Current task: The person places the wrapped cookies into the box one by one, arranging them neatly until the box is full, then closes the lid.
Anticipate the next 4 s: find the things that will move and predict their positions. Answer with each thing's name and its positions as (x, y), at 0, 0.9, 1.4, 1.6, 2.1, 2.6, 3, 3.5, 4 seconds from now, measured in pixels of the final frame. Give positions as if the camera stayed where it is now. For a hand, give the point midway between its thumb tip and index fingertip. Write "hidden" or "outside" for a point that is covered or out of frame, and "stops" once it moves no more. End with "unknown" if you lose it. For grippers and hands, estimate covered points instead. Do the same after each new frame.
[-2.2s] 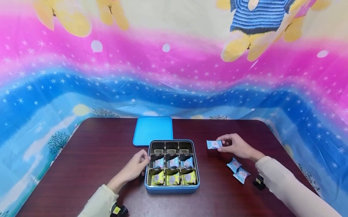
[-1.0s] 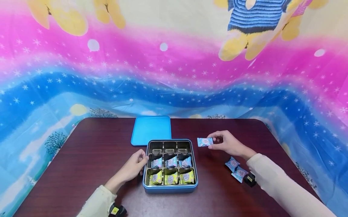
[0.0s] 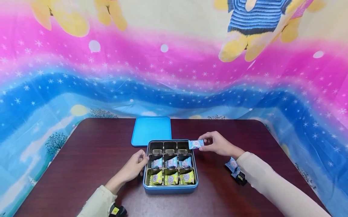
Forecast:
blue wrapped cookie: (196, 144) (189, 147) (187, 148) (186, 148) (185, 149) stops
right hand: (200, 145) (193, 148) (190, 148) (188, 149) (187, 150) (187, 148) (188, 146) (194, 144) (201, 146)

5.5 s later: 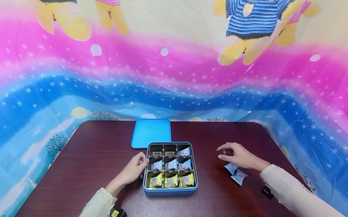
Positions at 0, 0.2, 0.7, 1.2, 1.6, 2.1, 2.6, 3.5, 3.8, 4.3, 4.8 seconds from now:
blue wrapped cookie: (232, 168) (232, 168) (232, 168) (232, 168) (232, 167) (232, 163) (232, 162) (233, 159) (232, 158) (227, 157) (223, 155)
right hand: (220, 155) (223, 156) (229, 159) (234, 163) (235, 165) (236, 163) (237, 163) (237, 161) (236, 160) (232, 159) (227, 157)

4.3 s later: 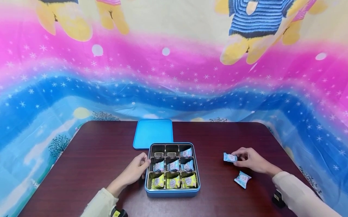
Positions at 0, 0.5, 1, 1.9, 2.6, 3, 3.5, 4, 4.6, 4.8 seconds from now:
blue wrapped cookie: (230, 158) (225, 156) (220, 154) (213, 151) (205, 149) (200, 148) (194, 146) (189, 147) (182, 149) (179, 150)
right hand: (235, 160) (229, 158) (223, 156) (216, 152) (208, 151) (204, 149) (198, 148) (193, 148) (185, 150) (183, 150)

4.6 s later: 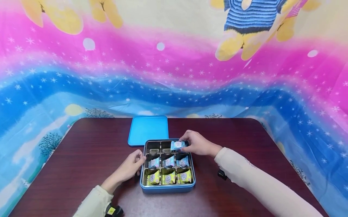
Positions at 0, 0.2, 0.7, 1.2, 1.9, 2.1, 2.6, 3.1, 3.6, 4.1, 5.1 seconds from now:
blue wrapped cookie: (178, 145) (175, 146) (170, 147) stops
right hand: (181, 146) (178, 147) (173, 148) (170, 148) (168, 149) (169, 147) (172, 145) (178, 145) (184, 144) (191, 146) (205, 151)

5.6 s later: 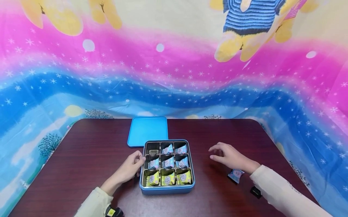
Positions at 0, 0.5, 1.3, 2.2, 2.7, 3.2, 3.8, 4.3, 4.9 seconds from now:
blue wrapped cookie: (235, 175) (235, 175) (235, 175) (236, 175) (234, 174) (233, 172) (232, 169) (228, 167) (224, 162)
right hand: (212, 155) (220, 157) (234, 166) (238, 172) (237, 172) (237, 172) (236, 170) (232, 168) (227, 164)

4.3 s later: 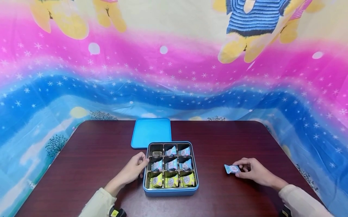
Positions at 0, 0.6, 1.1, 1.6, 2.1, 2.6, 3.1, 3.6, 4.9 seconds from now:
blue wrapped cookie: (232, 169) (228, 164) (223, 160) (217, 157) (213, 154) (211, 151) (206, 148) (203, 147) (190, 146)
right hand: (236, 171) (231, 166) (226, 162) (220, 159) (216, 156) (214, 153) (210, 150) (206, 149) (193, 148)

